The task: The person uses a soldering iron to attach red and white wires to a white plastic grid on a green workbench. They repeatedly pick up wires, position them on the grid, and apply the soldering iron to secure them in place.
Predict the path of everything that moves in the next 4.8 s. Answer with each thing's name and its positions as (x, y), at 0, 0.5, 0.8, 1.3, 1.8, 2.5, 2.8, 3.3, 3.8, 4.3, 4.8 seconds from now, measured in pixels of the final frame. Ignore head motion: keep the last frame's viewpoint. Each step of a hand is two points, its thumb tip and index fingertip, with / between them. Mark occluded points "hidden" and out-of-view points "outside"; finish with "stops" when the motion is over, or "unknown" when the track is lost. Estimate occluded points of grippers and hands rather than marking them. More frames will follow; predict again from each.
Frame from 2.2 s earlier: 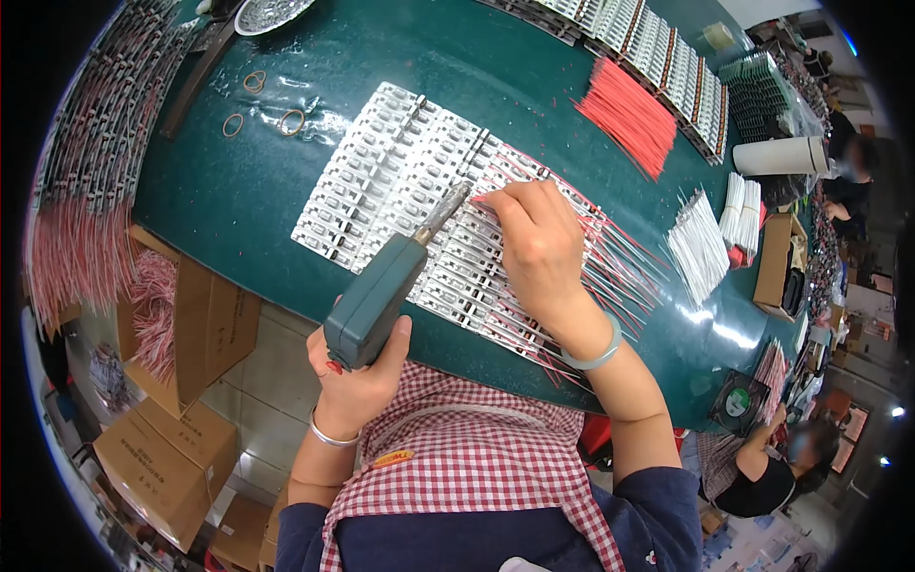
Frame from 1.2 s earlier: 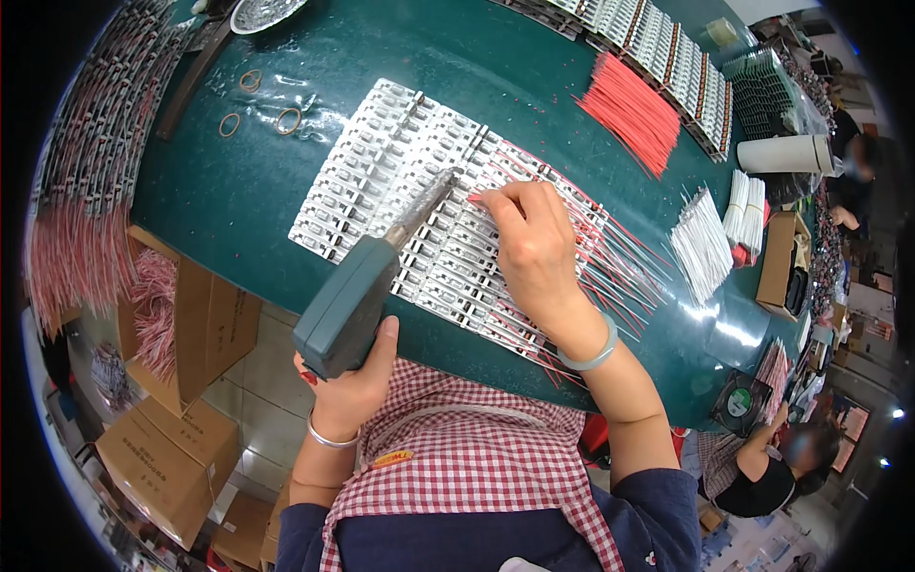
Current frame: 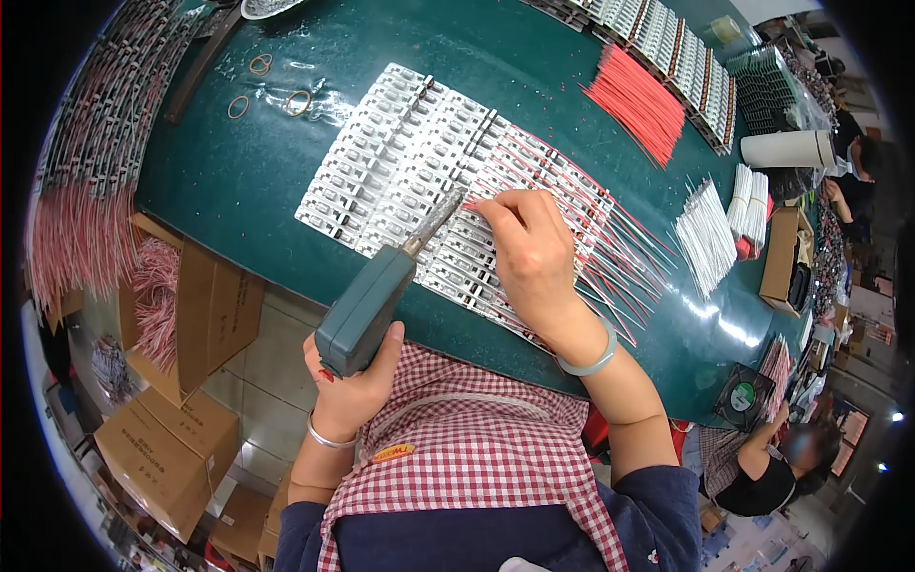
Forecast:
dark green soldering gun: (369, 305) (364, 306) (358, 309) (363, 317) (370, 316) (352, 327) (359, 328) (351, 334) (349, 339) (359, 340) (341, 347)
small bunch of red wires: (479, 207) (478, 207) (478, 206) (472, 215) (471, 219) (469, 225) (469, 224) (466, 222) (463, 233) stops
left hand: (396, 327)/(385, 313) (394, 329)/(381, 317) (391, 327)/(376, 316) (389, 338)/(378, 325) (391, 338)/(380, 324) (384, 343)/(372, 326) (383, 348)/(373, 331) (380, 350)/(369, 332) (379, 356)/(370, 340) (380, 358)/(372, 345) (375, 361)/(369, 353)

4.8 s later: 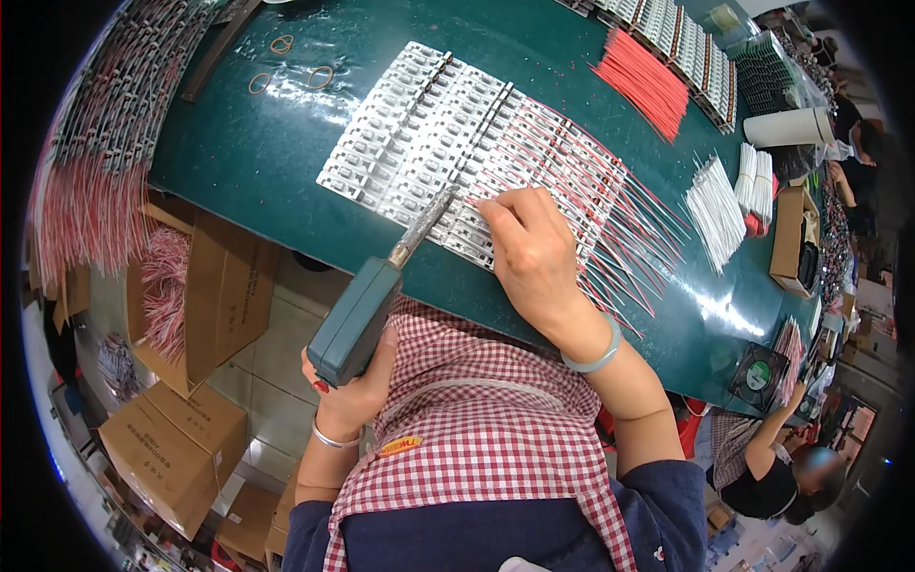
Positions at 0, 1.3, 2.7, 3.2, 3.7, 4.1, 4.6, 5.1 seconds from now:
dark green soldering gun: (357, 317) (348, 326) (318, 307) (308, 312) (352, 327) (366, 327) (356, 332) (353, 337)
small bunch of red wires: hidden hidden (646, 95) (582, 187) (467, 230) (466, 228) (468, 228) (464, 237)
left hand: (392, 333)/(386, 324) (379, 343)/(369, 319) (367, 326)/(339, 294) (357, 338)/(325, 297) (383, 352)/(369, 334) (389, 348)/(376, 331) (385, 350)/(373, 331) (382, 356)/(368, 338)
right hand: (498, 224)/(487, 206) (490, 234)/(482, 218) (615, 94)/(609, 93) (548, 184)/(528, 174) (483, 243)/(470, 228) (483, 243)/(470, 225) (484, 251)/(471, 224) (478, 254)/(471, 236)

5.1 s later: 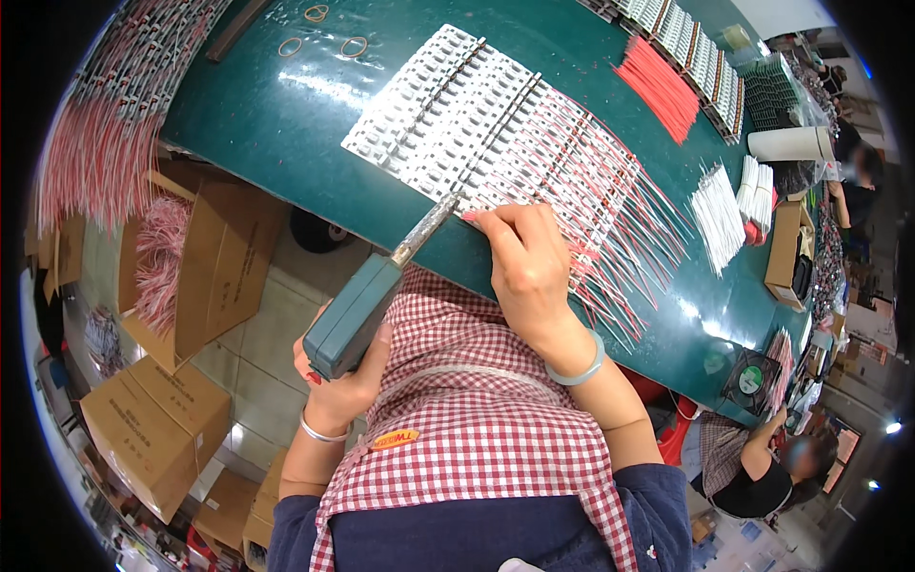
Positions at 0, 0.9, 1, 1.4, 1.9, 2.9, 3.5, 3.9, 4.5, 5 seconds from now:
dark green soldering gun: (356, 310) (340, 315) (332, 313) (299, 286) (264, 109) (305, 158) (284, 165) stops
small bunch of red wires: (479, 216) (475, 219) (476, 218) (599, 153) (581, 169) (641, 92) hidden hidden hidden hidden
left hand: (384, 333)/(372, 312) (375, 339)/(362, 319) (370, 335)/(355, 313) (341, 309)/(317, 277) (287, 124)/(293, 106) (340, 177)/(335, 155) (317, 187)/(317, 165) (306, 176)/(322, 164) (307, 172)/(323, 163) (316, 174)/(325, 161)
right hand: (491, 235)/(486, 215) (490, 238)/(484, 214) (489, 238)/(483, 214) (601, 164)/(595, 156) (538, 154)/(543, 148) (628, 87)/(623, 77) (695, 227)/(709, 211) (690, 220)/(700, 213) (712, 221)/(712, 208) (690, 189)/(693, 187)

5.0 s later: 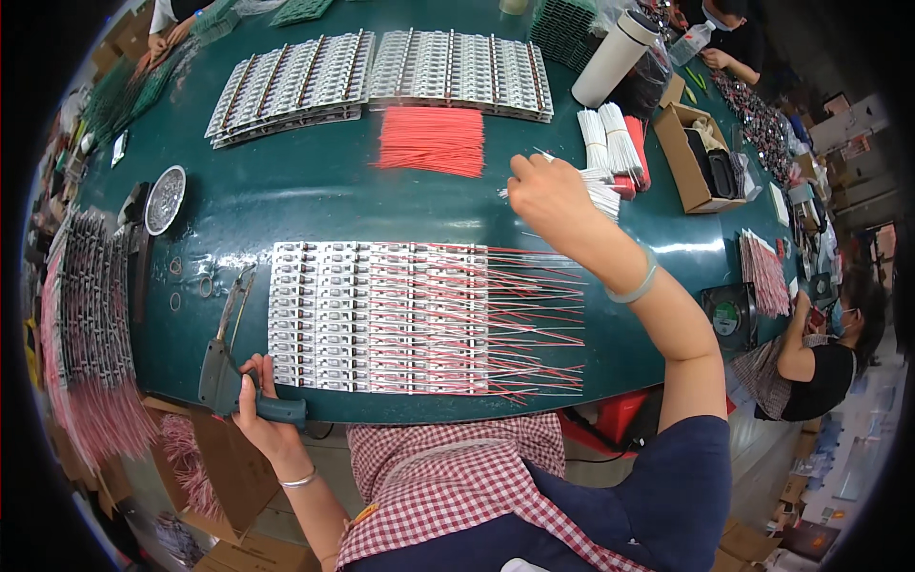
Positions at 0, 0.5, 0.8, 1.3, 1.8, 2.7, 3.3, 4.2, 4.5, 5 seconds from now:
dark green soldering gun: (219, 378) (223, 380) (224, 382) (223, 378) (212, 423) (275, 358) (284, 350) (290, 351) (273, 369) (245, 378)
small bunch of white wires: (560, 197) (556, 191) (563, 250) (569, 220) (499, 188) (373, 244) stops
left hand: (242, 378)/(245, 364) (248, 382)/(248, 367) (248, 385)/(244, 366) (249, 381)/(248, 364) (241, 426)/(235, 405) (302, 367)/(290, 361) (302, 360)/(290, 352) (307, 362)/(296, 355) (300, 372)/(284, 362) (283, 384)/(258, 361)
right hand: (526, 201)/(526, 197) (529, 192)/(519, 186) (546, 250)/(534, 243) (551, 225)/(543, 217) (479, 231)/(469, 221) (360, 258)/(340, 244) (363, 256)/(338, 247) (360, 259)/(339, 248) stops

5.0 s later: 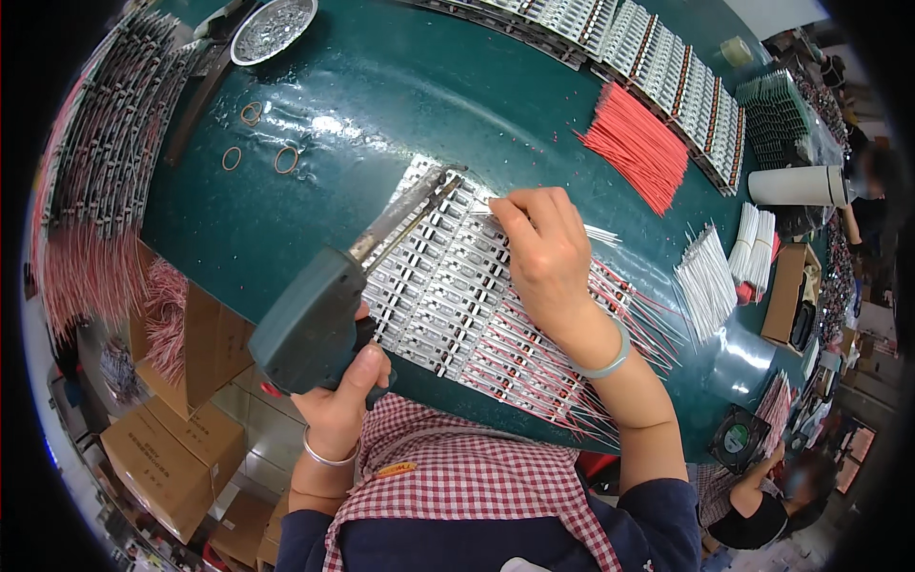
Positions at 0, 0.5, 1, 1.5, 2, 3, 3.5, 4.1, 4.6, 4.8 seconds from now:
dark green soldering gun: (315, 317) (368, 322) (375, 316) (384, 315) (386, 316) (360, 335) (363, 339) (368, 337) (357, 342) (355, 347)
small bunch of white wires: (543, 223) (530, 239) (529, 236) (530, 235) (530, 236) (526, 247) (519, 251) (525, 251) (524, 252) (518, 261)
left hand: (372, 349)/(338, 299) (398, 353)/(384, 330) (399, 345)/(386, 325) (401, 345)/(389, 327) (404, 345)/(393, 326) (392, 361)/(378, 344) (390, 362)/(377, 344) (394, 358)/(383, 345) (390, 364)/(375, 347) (386, 366)/(371, 349)
right hand: (509, 230)/(502, 203) (499, 243)/(488, 217) (500, 246)/(488, 217) (499, 246)/(489, 216) (497, 246)/(489, 218) (493, 261)/(483, 232) (486, 264)/(477, 234) (490, 263)/(483, 232) (494, 257)/(488, 232) (488, 272)/(481, 242)

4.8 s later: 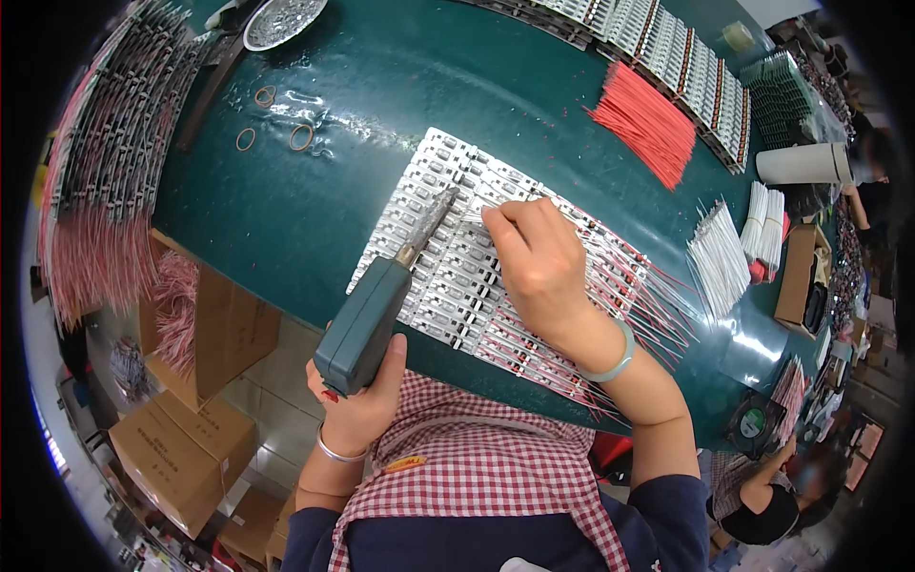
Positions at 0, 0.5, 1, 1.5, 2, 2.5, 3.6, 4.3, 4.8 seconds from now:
dark green soldering gun: (366, 320) (380, 319) (367, 329) (364, 332) (373, 334) (373, 334) (362, 340) (368, 344) (377, 340)
small bunch of white wires: (532, 232) (530, 232) (529, 232) (531, 233) (524, 244) (524, 244) (524, 244) (515, 253) (513, 250)
left hand: (398, 341)/(383, 322) (405, 345)/(393, 329) (398, 349)/(385, 330) (394, 352)/(381, 334) (397, 358)/(385, 339) (398, 357)/(386, 342) (392, 356)/(379, 338) (392, 365)/(379, 348) (394, 362)/(383, 349)
right hand: (502, 244)/(494, 212) (499, 242)/(491, 215) (498, 244)/(491, 215) (499, 244)/(491, 214) (494, 254)/(484, 226) (495, 257)/(485, 225) (494, 254)/(484, 226) (484, 264)/(475, 234) (483, 262)/(472, 233)

